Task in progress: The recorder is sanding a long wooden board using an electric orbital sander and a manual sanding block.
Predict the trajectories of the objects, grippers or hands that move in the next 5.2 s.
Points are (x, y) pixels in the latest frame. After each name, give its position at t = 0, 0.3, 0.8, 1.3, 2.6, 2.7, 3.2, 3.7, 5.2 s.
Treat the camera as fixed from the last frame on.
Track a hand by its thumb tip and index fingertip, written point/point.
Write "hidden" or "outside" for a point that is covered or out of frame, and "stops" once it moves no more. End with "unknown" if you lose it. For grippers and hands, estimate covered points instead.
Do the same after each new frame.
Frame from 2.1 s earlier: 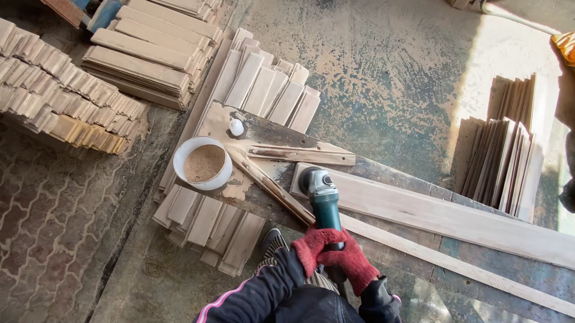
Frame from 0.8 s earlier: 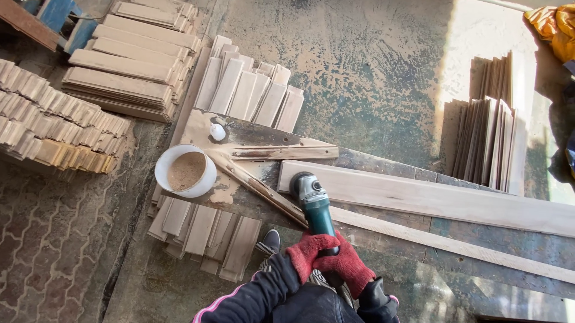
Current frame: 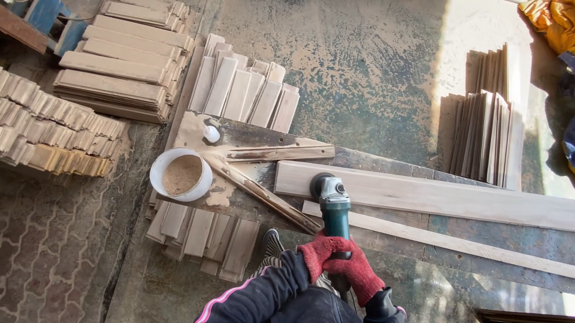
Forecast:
teal electric sander: (335, 215) (306, 211) (345, 217) (352, 218) (347, 203) (362, 212) (311, 207) (335, 201) (392, 210)
left hand: (346, 246)/(349, 238) (321, 241)/(324, 233) (355, 249)/(359, 241) (361, 249)/(364, 239) (353, 233)/(355, 222) (367, 241)/(369, 231) (326, 236)/(328, 229) (344, 226)/(347, 221) (408, 228)/(405, 223)
right hand: (329, 267)/(332, 243) (308, 267)/(308, 230) (338, 268)/(340, 245) (342, 268)/(346, 246) (335, 248)/(341, 233) (348, 255)/(350, 246) (311, 260)/(313, 228) (327, 249)/(328, 222) (382, 259)/(381, 239)

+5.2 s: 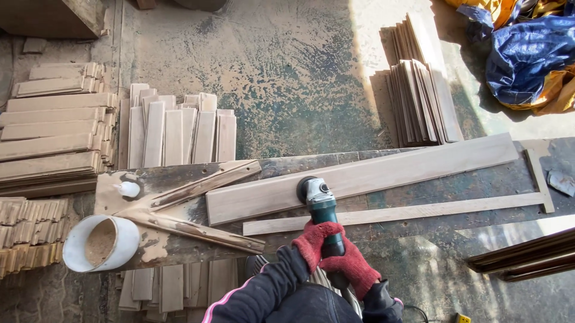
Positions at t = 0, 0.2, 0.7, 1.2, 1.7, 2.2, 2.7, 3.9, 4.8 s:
teal electric sander: (323, 214) (352, 210) (317, 204) (361, 196) (331, 201) (334, 199) (349, 201) (375, 197) (411, 238)
long wide wooden board: (361, 177) (361, 177) (361, 177) (361, 177) (361, 177) (361, 177) (361, 177) (361, 177) (349, 162)
left hand: (337, 230)/(337, 225) (368, 222)/(366, 215) (329, 211)/(331, 209) (376, 200)/(371, 197) (346, 206)/(343, 204) (351, 206)/(350, 204) (366, 207)/(360, 205) (392, 202)/(384, 198) (322, 180)/(304, 162)
right hand: (325, 266)/(325, 244) (353, 258)/(353, 238) (329, 251)/(322, 218) (367, 237)/(362, 221) (340, 247)/(334, 220) (341, 246)/(338, 223) (352, 244)/(350, 228) (374, 237)/(372, 228) (400, 283)/(394, 260)

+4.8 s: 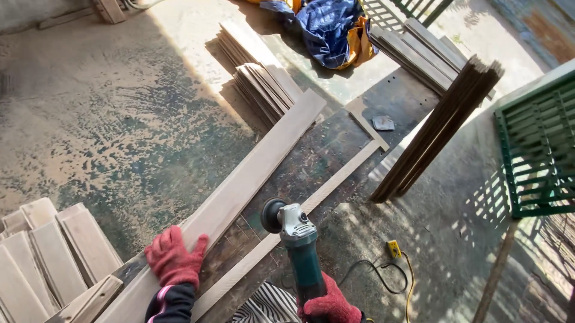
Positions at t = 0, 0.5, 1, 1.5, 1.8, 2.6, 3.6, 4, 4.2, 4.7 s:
teal electric sander: (302, 253) (303, 251) (265, 249) (235, 272) (264, 244) (270, 257) (243, 275) (296, 231) (303, 225) (277, 252)
long wide wooden board: (225, 201) (245, 229) (267, 213) stops
left hand: (205, 237)/(176, 230) (232, 244)/(207, 232) (279, 278)/(280, 257) (261, 278)/(258, 268) (288, 254)/(278, 246) (291, 275)/(283, 263) (267, 287)/(261, 276) (315, 243)/(307, 237) (323, 240)/(310, 233) (295, 273)/(286, 261)
right hand: (309, 308)/(299, 282) (312, 301)/(303, 282) (285, 294)/(279, 279) (269, 312)/(252, 283) (292, 285)/(284, 270) (295, 304)/(289, 289) (274, 321)/(262, 292) (315, 272)/(309, 260) (321, 267)/(314, 253) (299, 301)/(294, 284)

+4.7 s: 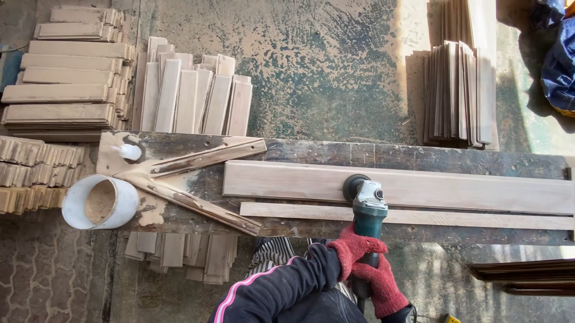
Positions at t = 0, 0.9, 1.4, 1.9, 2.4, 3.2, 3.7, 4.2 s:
teal electric sander: (368, 221) (277, 219) (285, 214) (333, 202) (401, 210) (313, 200) (409, 195) (444, 203)
left hand: (381, 248)/(374, 233) (292, 245)/(291, 233) (303, 236)/(301, 227) (350, 224)/(343, 215) (416, 233)/(408, 222) (330, 217)/(326, 212) (433, 213)/(420, 205) (472, 225)/(451, 213)
right hand: (356, 271)/(358, 256) (279, 274)/(286, 248) (283, 268)/(288, 235) (332, 251)/(332, 229) (386, 254)/(386, 242) (323, 249)/(318, 220) (411, 238)/(404, 225) (432, 246)/(427, 236)

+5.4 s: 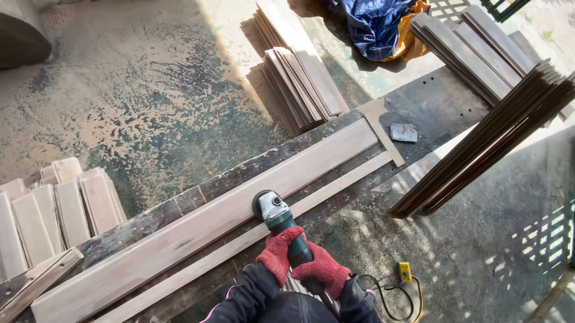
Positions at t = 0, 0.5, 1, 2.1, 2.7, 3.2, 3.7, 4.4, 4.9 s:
teal electric sander: (283, 227) (432, 198) (450, 172) (462, 100) (452, 98) (445, 94) (447, 76) stops
long wide wooden board: (220, 218) (220, 218) (220, 218) (220, 218) (220, 218) (259, 194) (254, 207) (242, 209) (242, 209)
small pale sanding block: (403, 133) (403, 133) (403, 133) (403, 133) (403, 133) (403, 133) (397, 123) (273, 187) (270, 180)
left hand: (298, 231)/(297, 227) (453, 215)/(450, 206) (471, 181)/(449, 183) (371, 169)/(358, 168) (347, 185)/(334, 181) (333, 152)/(317, 151) (307, 172)/(291, 162) (244, 203)/(218, 189) (239, 198)/(217, 187)
right hand: (298, 274)/(292, 251) (408, 263)/(390, 263) (404, 271)/(399, 252) (452, 121)/(471, 111) (441, 112)/(464, 106) (438, 117)/(461, 102) (402, 131)/(400, 120) (276, 220)/(271, 189) (268, 205)/(268, 182)

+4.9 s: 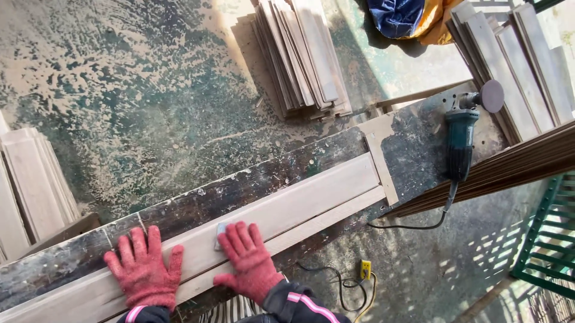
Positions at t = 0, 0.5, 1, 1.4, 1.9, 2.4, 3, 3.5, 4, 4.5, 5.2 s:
small pale sanding block: (223, 235) (270, 227) (330, 203) (301, 215) (358, 193) (358, 182) (340, 183) (315, 182) (331, 185) (361, 170) (333, 184)
right hand: (210, 281)/(220, 232) (248, 270)/(265, 226) (310, 225)/(325, 196) (285, 247)/(298, 212) (341, 204)/(362, 184) (344, 197)/(361, 174) (318, 200)/(337, 177) (299, 200)/(322, 173) (317, 200)/(342, 177) (348, 178)/(366, 160) (315, 203)/(338, 179)

